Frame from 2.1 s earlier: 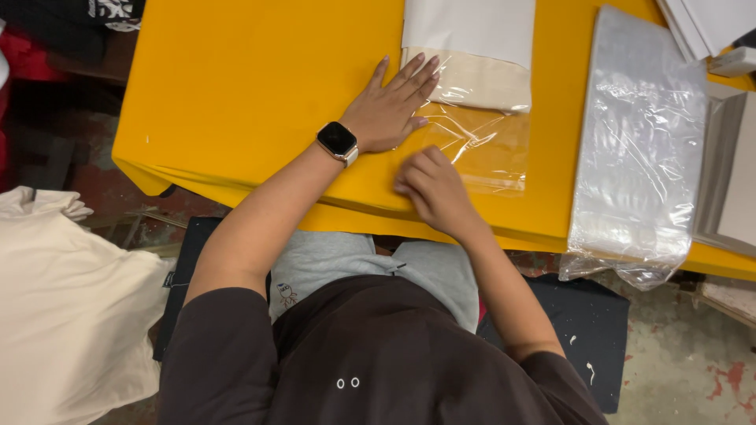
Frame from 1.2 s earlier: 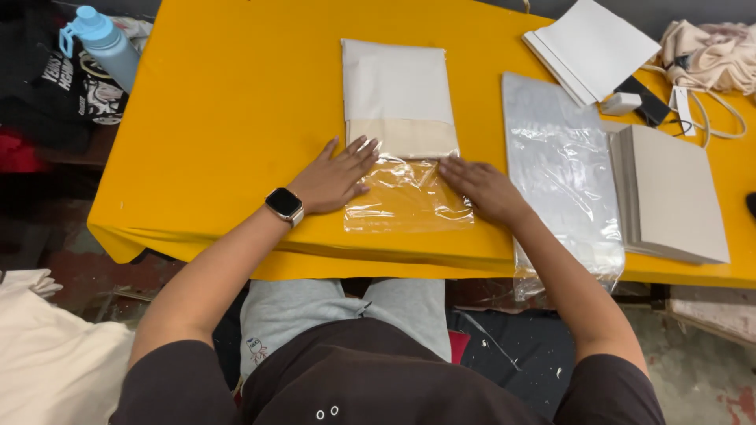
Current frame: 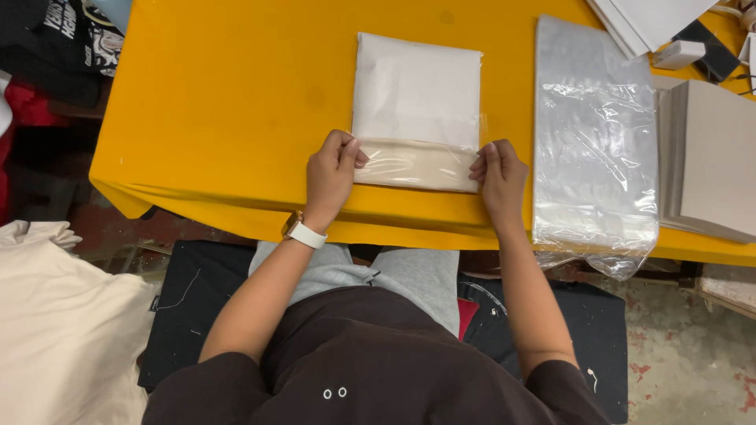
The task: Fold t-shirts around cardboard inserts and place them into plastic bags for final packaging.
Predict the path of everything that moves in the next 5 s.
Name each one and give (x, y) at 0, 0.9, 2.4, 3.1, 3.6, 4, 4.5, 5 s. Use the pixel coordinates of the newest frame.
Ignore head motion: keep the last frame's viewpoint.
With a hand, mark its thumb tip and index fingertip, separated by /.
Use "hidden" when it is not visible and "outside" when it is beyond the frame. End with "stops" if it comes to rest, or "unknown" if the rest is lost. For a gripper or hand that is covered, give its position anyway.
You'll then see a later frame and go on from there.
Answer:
folded t-shirt in clear plastic bag: (417, 113) (414, 109) (391, 132) (391, 131) (389, 134) (389, 137) (384, 135) (389, 144)
left hand: (353, 140)/(358, 150) (355, 130)/(356, 135) (398, 164)/(393, 101) (398, 159)/(397, 97) (335, 55)/(314, 15) (392, 171)/(381, 128) (394, 174)/(384, 130) (400, 122)/(388, 81)
right hand: (493, 146)/(478, 156) (489, 134)/(477, 150) (473, 132)/(458, 106) (397, 118)/(397, 82) (521, 116)/(507, 97) (451, 146)/(456, 166) (416, 185)/(429, 154) (398, 121)/(396, 86)

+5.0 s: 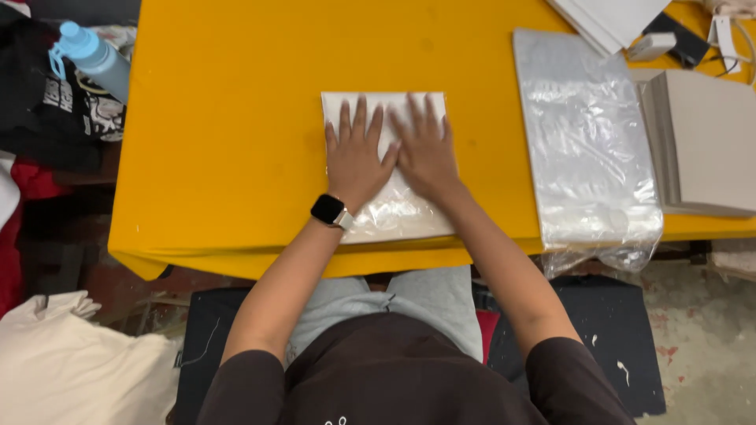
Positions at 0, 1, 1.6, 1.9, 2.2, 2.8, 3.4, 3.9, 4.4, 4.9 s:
folded t-shirt in clear plastic bag: (390, 168) (387, 137) (391, 140) (387, 129) (386, 138) (220, 287) outside outside hidden hidden
left hand: (398, 146)/(380, 109) (339, 96)/(307, 75) (373, 121)/(369, 89) (383, 136)/(377, 100) (380, 121)/(375, 94) (183, 297)/(182, 245) (229, 170)/(239, 150) (301, 198)/(299, 178) (218, 340)/(211, 340) outside
right hand: (395, 144)/(388, 111) (448, 94)/(460, 76) (412, 116)/(407, 90) (390, 131)/(385, 101) (395, 128)/(391, 100) (431, 256)/(407, 228) (422, 249)/(413, 236) (398, 254)/(390, 242) (264, 312)/(260, 308) (149, 362)/(156, 334)

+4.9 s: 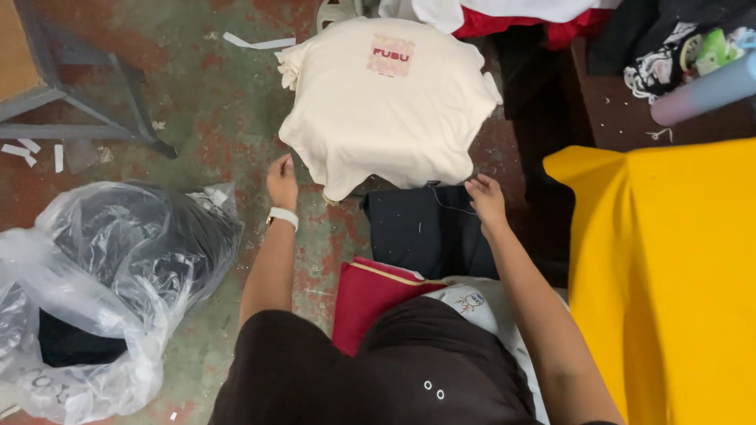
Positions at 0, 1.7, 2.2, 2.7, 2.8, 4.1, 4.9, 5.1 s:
cream t-shirt with hang tags: (387, 104) outside (686, 77) outside outside outside outside outside
right hand: (466, 182)/(480, 177) (646, 95)/(624, 95) outside outside outside outside (719, 247)/(717, 240) (738, 235)/(738, 228)

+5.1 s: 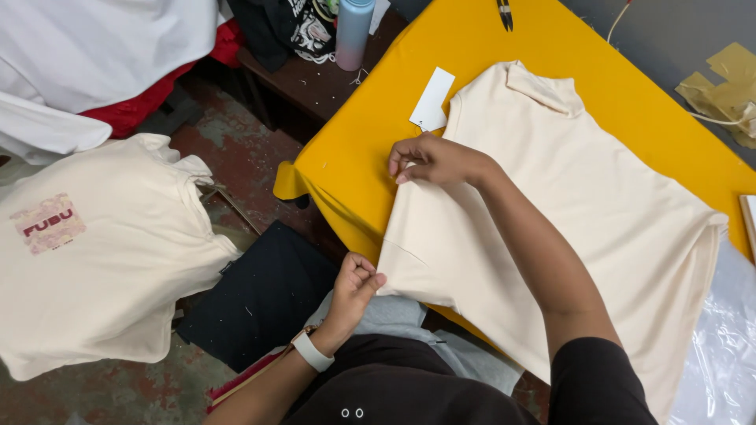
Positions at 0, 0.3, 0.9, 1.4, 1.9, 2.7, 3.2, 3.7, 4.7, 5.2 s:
cream t-shirt with hang tags: (555, 218) (551, 233) (546, 255) (555, 257) (520, 234) (525, 213) (533, 224) (523, 221) (552, 227) (561, 254)
left hand: (382, 273)/(369, 267) (380, 277)/(366, 265) (377, 295)/(389, 281) (396, 241)/(407, 204) (472, 87)/(451, 79) (493, 84)/(503, 63) (522, 72)/(524, 65) (542, 43)/(542, 32) (359, 245)/(350, 237) (394, 241)/(399, 213)
right hand: (397, 181)/(394, 175) (418, 210)/(425, 176) (448, 330)/(446, 315) (605, 398)/(621, 384) (562, 98)/(559, 77) (566, 85)/(574, 79) (726, 188)/(728, 186) (731, 209)/(740, 216) (647, 407)/(666, 420) (660, 405)/(691, 396)

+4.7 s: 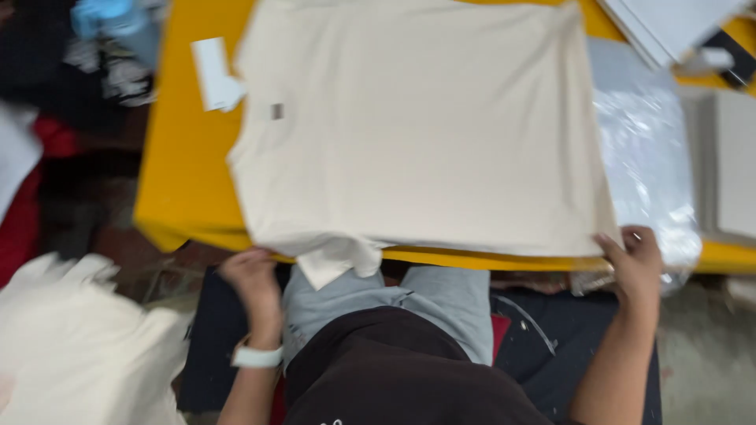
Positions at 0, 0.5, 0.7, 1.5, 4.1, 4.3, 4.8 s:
cream t-shirt with hang tags: (419, 130) (419, 154) (423, 157) (393, 129) (389, 121) stops
grey cardboard insert: (738, 163) (738, 163) (738, 163) hidden hidden (352, 116) (315, 112)
left hand: (260, 256)/(246, 255) (265, 239)/(257, 210) (252, 202)/(249, 179) (252, 22)/(243, 20) (320, 148)/(323, 121) (359, 153)/(353, 139) (257, 160)/(226, 132)
right hand: (600, 233)/(622, 234) (592, 229)/(615, 205) (569, 215)/(587, 198) outside (659, 100)/(668, 97) (426, 186)/(422, 174) (371, 72)/(367, 45)

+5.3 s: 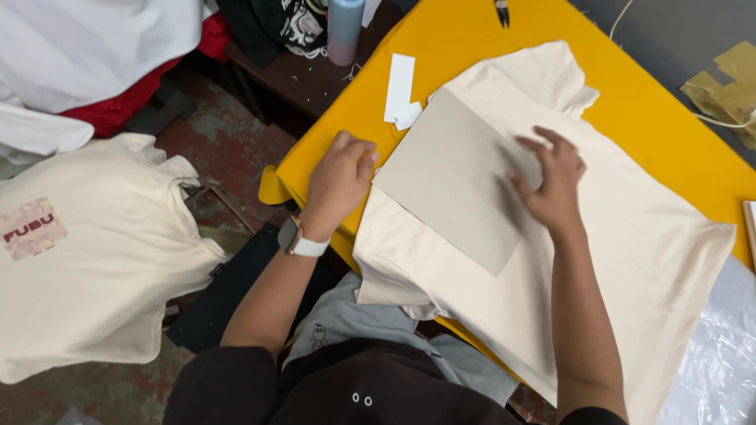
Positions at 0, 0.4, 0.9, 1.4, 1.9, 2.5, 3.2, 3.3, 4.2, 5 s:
cream t-shirt with hang tags: (534, 242) (552, 232) (553, 235) (550, 234) (571, 220) (553, 223) (533, 190) (533, 192) (539, 193) (532, 207)
grey cardboard insert: (455, 179) (462, 176) (462, 174) (460, 178) (491, 162) (488, 148) stops
left hand: (374, 157)/(372, 151) (393, 161)/(384, 161) (384, 182)/(368, 169) (382, 305)/(388, 269) (489, 137)/(477, 148) (466, 133)/(451, 129) (456, 128)/(435, 126) (456, 131)/(435, 129) (465, 130)/(454, 134) (461, 134)/(442, 138)
right hand: (511, 176)/(518, 140) (439, 233)/(436, 186) (439, 234)/(434, 186) (441, 234)/(434, 188) (471, 205)/(480, 168) (567, 360)/(594, 355) (683, 310)/(681, 312) (691, 312)/(693, 314) (687, 382)/(666, 357) (539, 48)/(533, 21)

